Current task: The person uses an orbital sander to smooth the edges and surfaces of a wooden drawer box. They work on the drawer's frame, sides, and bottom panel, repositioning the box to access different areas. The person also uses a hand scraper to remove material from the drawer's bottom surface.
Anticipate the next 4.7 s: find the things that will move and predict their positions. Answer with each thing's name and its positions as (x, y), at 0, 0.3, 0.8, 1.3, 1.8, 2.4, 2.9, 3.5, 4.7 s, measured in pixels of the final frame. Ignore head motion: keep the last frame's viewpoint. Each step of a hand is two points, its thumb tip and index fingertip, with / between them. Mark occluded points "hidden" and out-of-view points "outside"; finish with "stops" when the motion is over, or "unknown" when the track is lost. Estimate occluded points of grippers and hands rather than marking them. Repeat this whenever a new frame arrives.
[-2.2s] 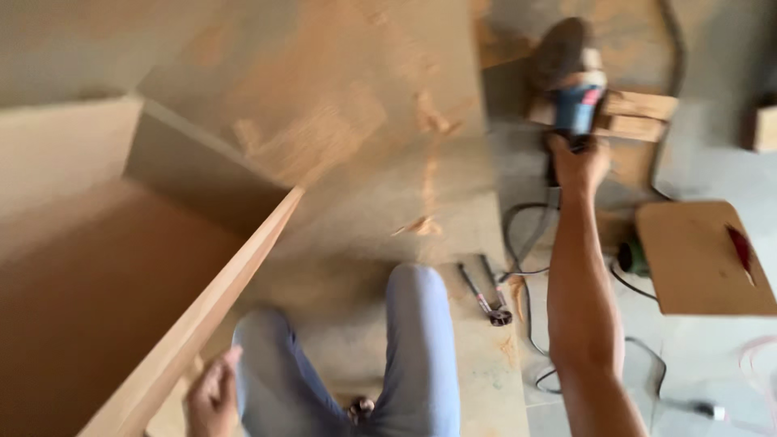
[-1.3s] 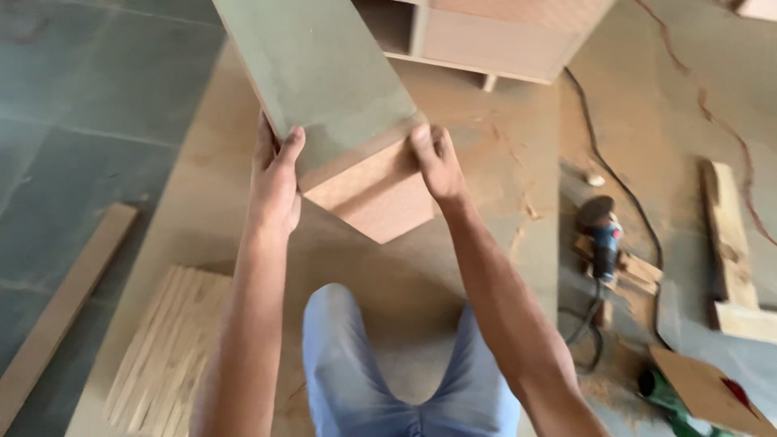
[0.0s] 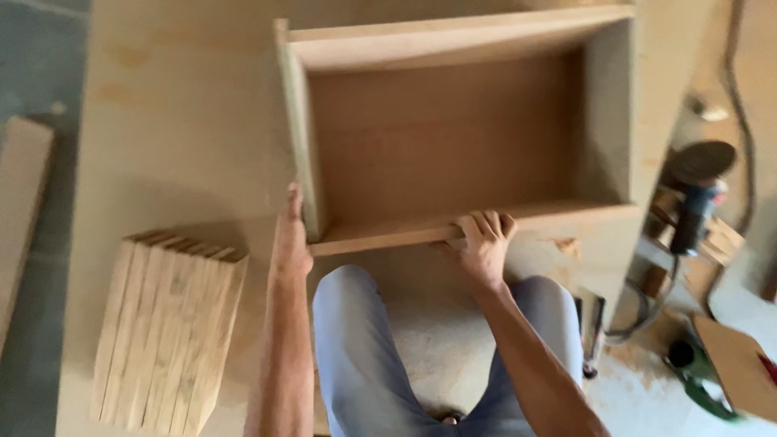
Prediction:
wooden drawer box: (455, 136) (459, 129) (439, 129) (465, 153) (490, 151) (457, 161) (459, 172) stops
blue sander with orange disc: (697, 198) (697, 198) (697, 198) (697, 198) (697, 198) (697, 198) (685, 206) (736, 216) (345, 94)
left hand: (289, 195)/(305, 183) (326, 144)/(288, 114) (280, 67)/(235, 39) (317, 121)/(280, 74) (320, 121)/(289, 68) (389, 144)/(364, 103) (585, 214)/(575, 183) (689, 302)/(630, 275) (341, 216)/(294, 189)
right hand: (435, 244)/(452, 226) (420, 248)/(444, 227) (415, 215)/(432, 214) (448, 85)/(472, 31) (570, 74)/(611, 33) (597, 191)/(600, 193) (665, 227)/(654, 227) outside/(716, 216) (351, 132)/(378, 87)

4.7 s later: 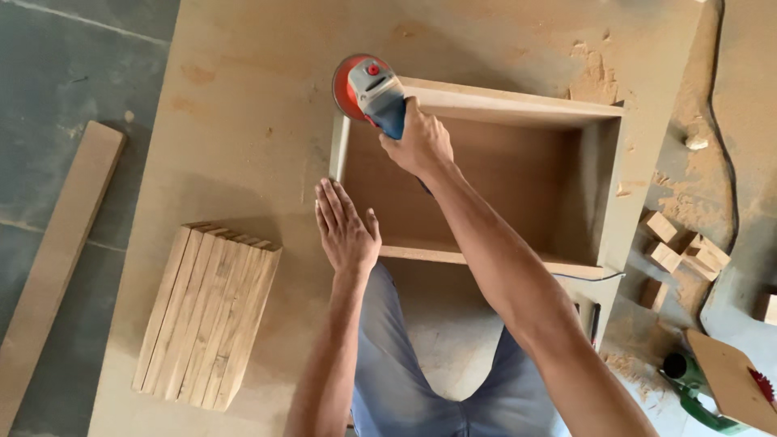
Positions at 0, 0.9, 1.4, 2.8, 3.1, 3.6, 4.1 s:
blue sander with orange disc: (384, 107) (516, 135) (617, 151) (661, 145) (606, 133) (516, 117) (630, 141)
left hand: (370, 208)/(333, 182) (436, 215)/(408, 188) (442, 216)/(415, 190) stops
right hand: (386, 138)/(411, 103) (506, 164)/(538, 151) (600, 175)/(637, 160) (646, 165)/(675, 152) (598, 157)/(627, 134) (518, 148)/(544, 124) (619, 162)/(648, 148)

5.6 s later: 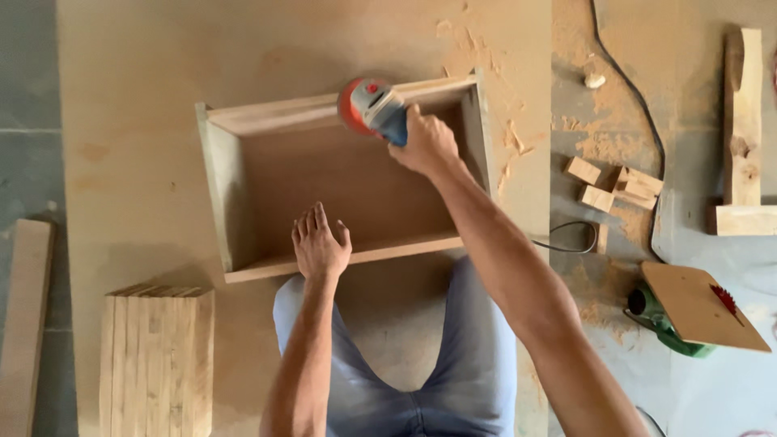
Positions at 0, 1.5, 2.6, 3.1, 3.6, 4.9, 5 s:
blue sander with orange disc: (384, 117) (512, 203) (244, 114) (361, 113) (557, 80) (565, 244) (572, 249)
left hand: (338, 222)/(315, 203) (344, 220)/(329, 197) (305, 225)/(295, 216) (308, 223)/(300, 214) (307, 224)/(296, 215) (395, 250)/(383, 227) (411, 251)/(407, 222)
right hand: (396, 147)/(415, 120) (499, 222)/(529, 210) (256, 142)/(275, 115) (362, 140)/(391, 115) (539, 101)/(573, 79) (562, 249)/(577, 246) (551, 245)/(563, 235)

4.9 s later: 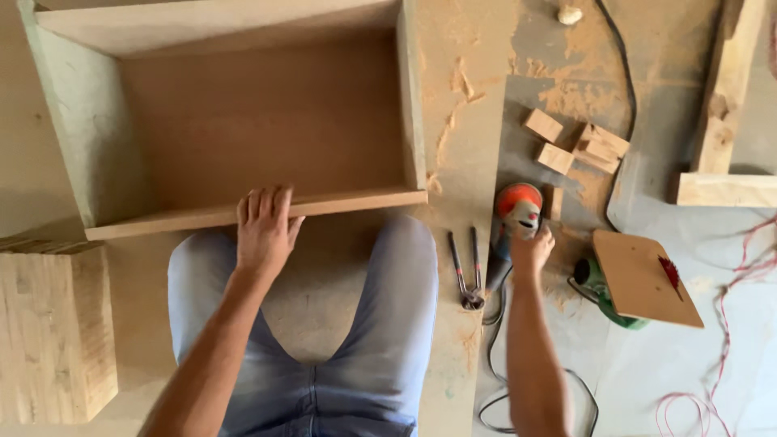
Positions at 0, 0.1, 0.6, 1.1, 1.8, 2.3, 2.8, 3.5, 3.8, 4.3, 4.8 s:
wooden drawer box: (243, 112) (243, 112) (243, 112) (243, 112) (249, 110) (224, 136) (213, 130) (113, 83) (138, 53) (107, 38) (123, 60)
blue sander with orange disc: (518, 221) (516, 238) stops
metal pincers: (469, 273) (469, 273) (469, 273) (469, 273) (469, 273) (469, 273) (488, 277) (425, 301) (438, 258) (384, 155) (356, 140)
left hand: (306, 216)/(290, 187) (323, 217)/(317, 184) (203, 239)/(160, 207) (264, 234)/(234, 199) (257, 231)/(239, 197) (335, 217)/(310, 200) (306, 194)/(270, 176) (262, 68)/(228, 83) (286, 58)/(274, 56) (333, 114)/(335, 57) (341, 120)/(345, 68)
right hand: (514, 226)/(532, 223) (498, 222)/(512, 211) (468, 218)/(485, 204) (421, 190)/(430, 190) (440, 203)/(419, 178) (448, 262)/(485, 243) (497, 257)/(499, 246) (477, 245)/(466, 221) (502, 187)/(488, 162) (533, 44)/(484, 42) (521, 43)/(468, 48)

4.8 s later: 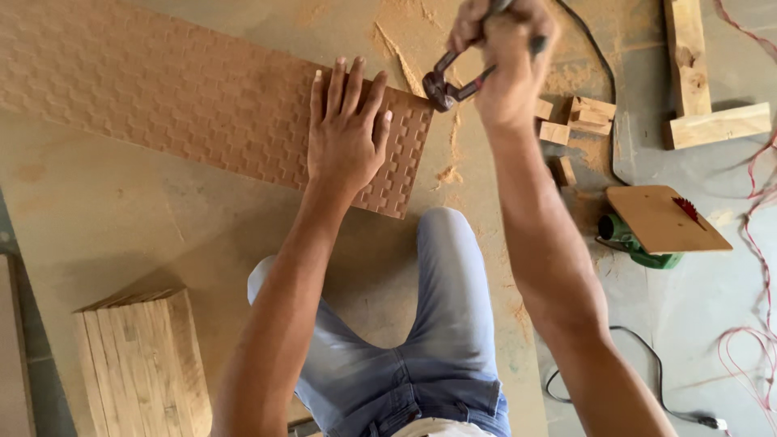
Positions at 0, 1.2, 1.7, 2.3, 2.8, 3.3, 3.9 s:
wooden drawer box: (212, 107) (238, 109) (237, 105) (242, 109) (191, 97) (190, 132) (275, 216)
metal pincers: (471, 67) (506, 60) (486, 60) (517, 74) (484, 285) (475, 312) (475, 312)
left hand: (386, 113)/(382, 71) (383, 109)/(381, 70) (384, 108)/(381, 68) (383, 109)/(381, 67) (406, 125)/(411, 89) (403, 136)/(393, 120) (384, 222)/(373, 207)
right hand: (538, 0)/(497, 17) (571, 30)/(534, 44) (517, 21)/(501, 35) (540, 52)/(531, 56) (462, 237)/(491, 225) (453, 209)/(466, 198) (396, 229)/(385, 197)

